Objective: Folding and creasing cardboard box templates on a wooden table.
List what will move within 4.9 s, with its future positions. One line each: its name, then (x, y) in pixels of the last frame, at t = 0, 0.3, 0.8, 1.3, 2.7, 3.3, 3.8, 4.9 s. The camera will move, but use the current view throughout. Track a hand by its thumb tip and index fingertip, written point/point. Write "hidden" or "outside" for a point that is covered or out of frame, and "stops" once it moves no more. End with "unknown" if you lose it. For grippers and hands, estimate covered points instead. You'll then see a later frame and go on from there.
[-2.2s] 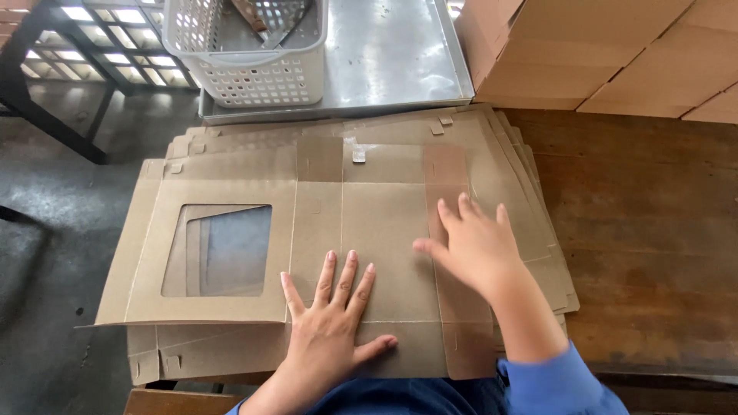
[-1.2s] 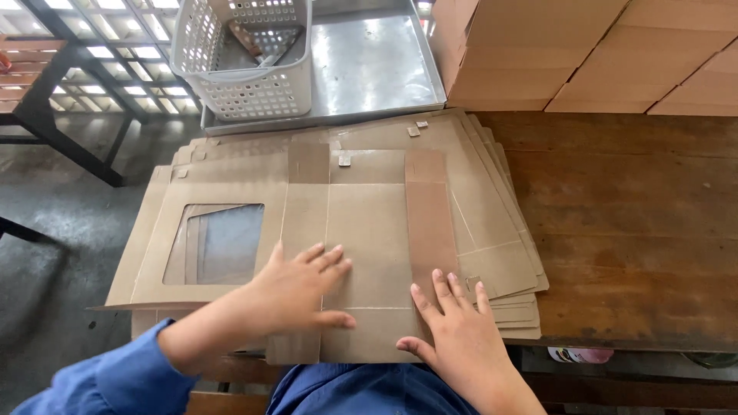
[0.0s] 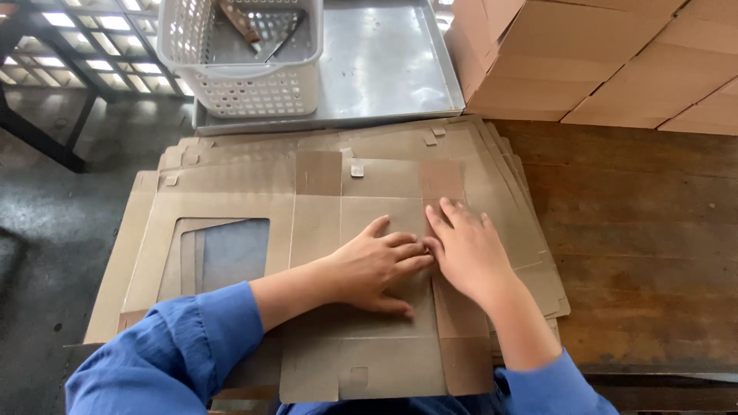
left hand: (409, 314)/(431, 264) (412, 312)/(428, 267) (415, 309)/(435, 276) (418, 313)/(442, 276) (418, 313)/(436, 256) stops
right hand: (426, 238)/(428, 210) (461, 335)/(448, 299) (452, 220)/(442, 195) (465, 278)/(448, 240) (465, 294)/(442, 254) (462, 244)/(442, 210) (466, 316)/(446, 276) (465, 334)/(444, 298)

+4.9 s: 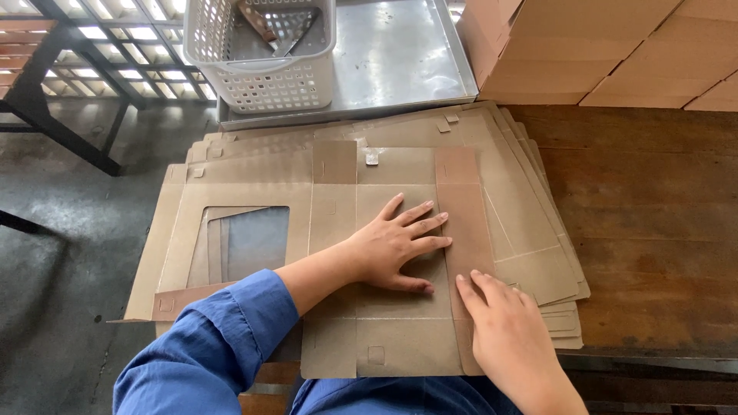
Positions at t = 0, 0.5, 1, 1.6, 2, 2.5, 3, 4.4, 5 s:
right hand: (483, 314)/(461, 279) (474, 215)/(451, 189) (473, 228)/(452, 201) (469, 230)/(454, 205) (471, 234)/(453, 211) (468, 267)/(456, 239) (481, 284)/(461, 248) (478, 254)/(456, 228) (462, 227)/(457, 196)

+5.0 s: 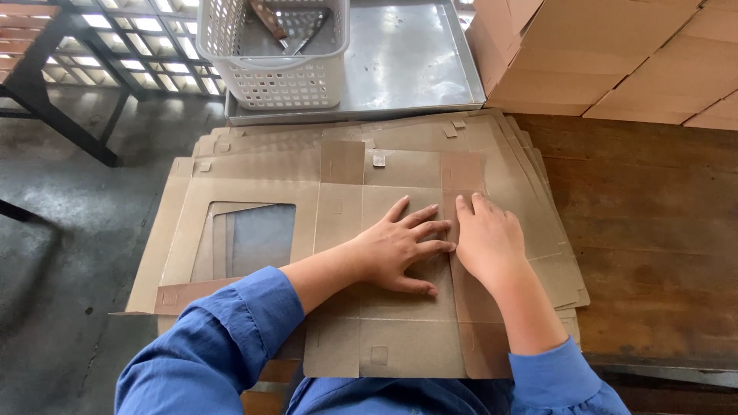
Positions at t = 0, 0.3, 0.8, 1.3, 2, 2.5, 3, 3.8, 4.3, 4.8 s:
left hand: (434, 294)/(452, 248) (434, 294)/(449, 248) (433, 294)/(446, 253) (433, 293)/(446, 250) (434, 295)/(447, 250) (431, 296)/(452, 247) (433, 294)/(451, 244) (438, 273)/(443, 215) (438, 273)/(447, 205) (438, 274)/(446, 205)
right hand: (465, 232)/(460, 201) (474, 260)/(459, 230) (469, 265)/(454, 239) (470, 236)/(453, 208) (476, 252)/(454, 223) (461, 268)/(457, 234) (482, 300)/(466, 263) (467, 280)/(467, 248) (449, 227)/(451, 195) (443, 232)/(447, 193)

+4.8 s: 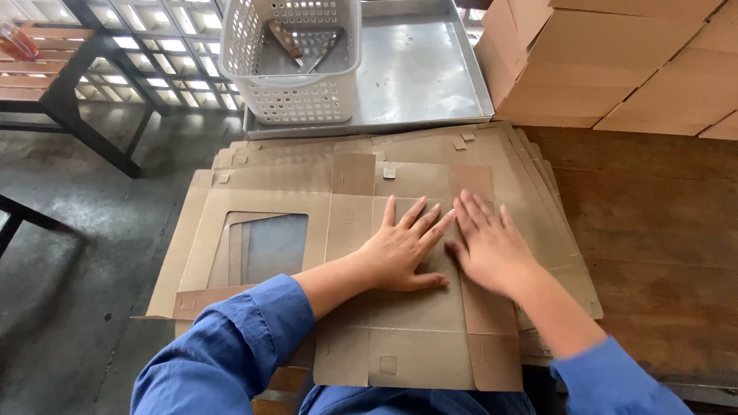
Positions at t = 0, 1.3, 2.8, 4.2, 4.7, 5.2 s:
left hand: (446, 284)/(453, 215) (449, 286)/(451, 210) (445, 302)/(457, 216) (445, 303)/(457, 217) (446, 304)/(458, 213) (425, 234)/(424, 179)
right hand: (451, 242)/(456, 204) (443, 260)/(448, 217) (442, 277)/(448, 234) (438, 291)/(440, 242) (433, 194)/(442, 162) (430, 187)/(448, 167)

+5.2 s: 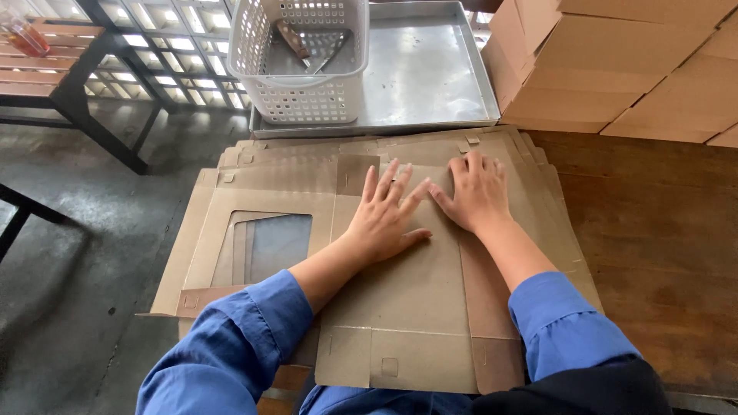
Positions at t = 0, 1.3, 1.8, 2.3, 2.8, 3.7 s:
left hand: (429, 236)/(430, 181) (431, 241)/(434, 168) (428, 248)/(447, 162) (424, 246)/(447, 169) (443, 247)/(421, 220) (385, 181)/(372, 188)
right hand: (435, 189)/(454, 170) (474, 270)/(488, 229) (496, 214)/(499, 169) (495, 177)/(486, 171) (474, 208)/(472, 211) (379, 248)/(380, 205)

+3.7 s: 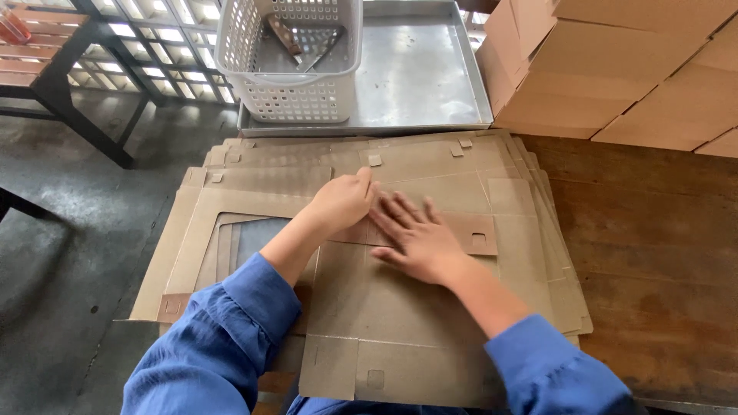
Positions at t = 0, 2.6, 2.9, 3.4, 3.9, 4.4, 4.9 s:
left hand: (377, 184)/(363, 191) (397, 225)/(368, 207) (392, 225)/(367, 209) (380, 219)/(358, 209) (356, 225)/(333, 210) (346, 234)/(331, 209) (371, 211)/(335, 201)

